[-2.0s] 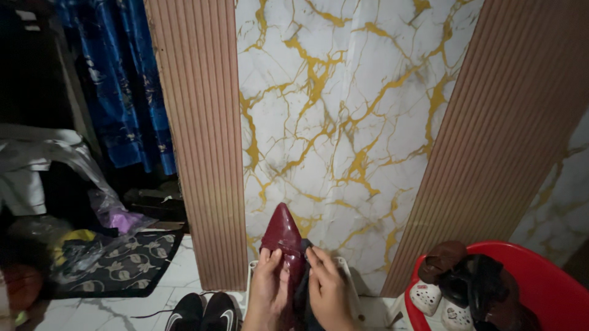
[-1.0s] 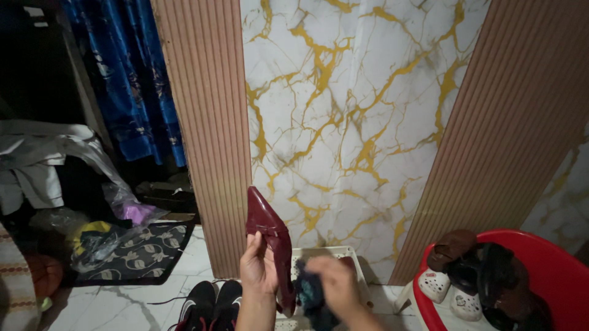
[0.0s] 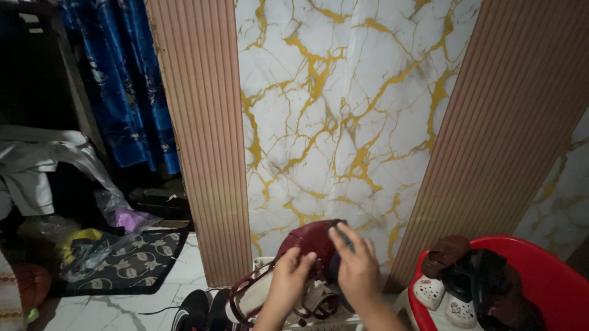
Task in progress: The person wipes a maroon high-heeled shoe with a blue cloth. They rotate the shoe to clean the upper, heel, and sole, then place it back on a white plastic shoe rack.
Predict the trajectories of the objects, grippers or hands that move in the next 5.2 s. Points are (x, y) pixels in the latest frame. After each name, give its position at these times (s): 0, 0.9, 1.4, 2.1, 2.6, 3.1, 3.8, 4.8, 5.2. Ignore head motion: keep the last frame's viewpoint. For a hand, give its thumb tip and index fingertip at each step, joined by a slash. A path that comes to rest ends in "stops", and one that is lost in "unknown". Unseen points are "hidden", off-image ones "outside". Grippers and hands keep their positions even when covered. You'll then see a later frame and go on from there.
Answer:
maroon high-heeled shoe: (299, 250) (295, 250) (295, 246) (287, 272) (291, 267) (288, 265) (308, 239) (286, 222) (276, 227)
dark blue cloth: (336, 267) (332, 253) (330, 249) (327, 241) (333, 248) (331, 235) (330, 264) (310, 259) (305, 268)
left hand: (313, 257)/(305, 266) (316, 263)/(310, 265) (315, 267)/(313, 259) (328, 282)/(328, 272) (326, 283)/(327, 266) (318, 280)/(323, 266) (289, 281)/(307, 233) (267, 265)/(281, 225) (251, 260)/(260, 234)
right hand: (347, 254)/(332, 229) (335, 262)/(320, 239) (334, 262)/(321, 241) (328, 266)/(308, 248) (342, 254)/(335, 240) (331, 262)/(323, 244) (336, 261)/(335, 244) (322, 275)/(311, 265) (314, 281)/(305, 275)

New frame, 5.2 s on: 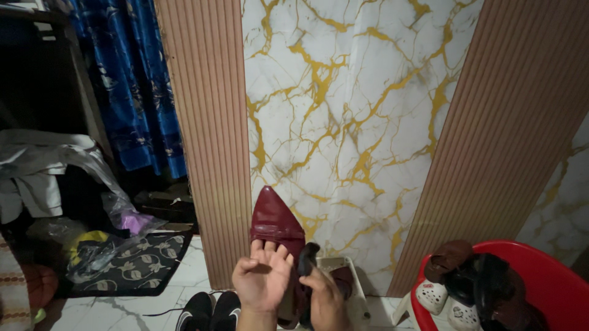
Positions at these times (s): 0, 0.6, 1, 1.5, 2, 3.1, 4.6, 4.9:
maroon high-heeled shoe: (278, 230) (295, 253) (310, 285) (314, 244) (316, 243) (327, 243) (332, 258) (312, 243)
dark blue cloth: (306, 271) (326, 283) (363, 266) (320, 278) (328, 273) (339, 289) (373, 240) (346, 243)
left hand: (253, 262)/(262, 237) (276, 246)/(283, 247) (322, 293)/(316, 282) (307, 283)/(301, 272) (304, 284)/(303, 274) (326, 297)/(325, 285) (336, 306)/(337, 295) (311, 296)/(312, 286)
right hand: (315, 285)/(306, 278) (349, 268)/(349, 253) (386, 245)/(388, 231) (316, 273)/(318, 263) (322, 266)/(323, 259) (338, 254)/(336, 245) (358, 247)/(347, 239) (329, 271)/(320, 265)

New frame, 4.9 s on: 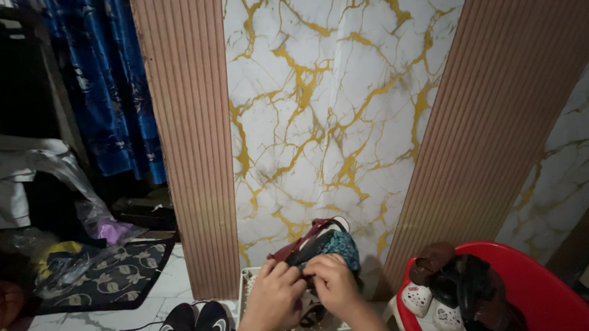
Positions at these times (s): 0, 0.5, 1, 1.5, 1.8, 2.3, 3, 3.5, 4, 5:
maroon high-heeled shoe: (299, 248) (306, 254) (294, 251) (302, 252) (312, 251) (318, 247) (338, 262) (322, 270) (301, 278) (295, 283)
dark blue cloth: (333, 247) (340, 247) (332, 247) (371, 266) (360, 271) (339, 272) (355, 288) (345, 298) (332, 293) (349, 277)
left hand: (298, 302)/(299, 292) (305, 305)/(304, 297) (296, 301)/(296, 292) (294, 296)/(293, 283) (303, 298)/(300, 284) (302, 298)/(297, 286) (315, 314)/(311, 302) (319, 285)/(310, 248) (294, 261)/(306, 247) (296, 260)/(294, 245)
right hand: (316, 276)/(308, 270) (326, 259)/(326, 244) (325, 264)/(307, 252) (395, 242)/(396, 236) (372, 244)/(366, 240) (348, 247)/(352, 227) (373, 237)/(364, 236) (349, 244)/(338, 254) (338, 246)/(327, 248) (355, 237)/(359, 231)

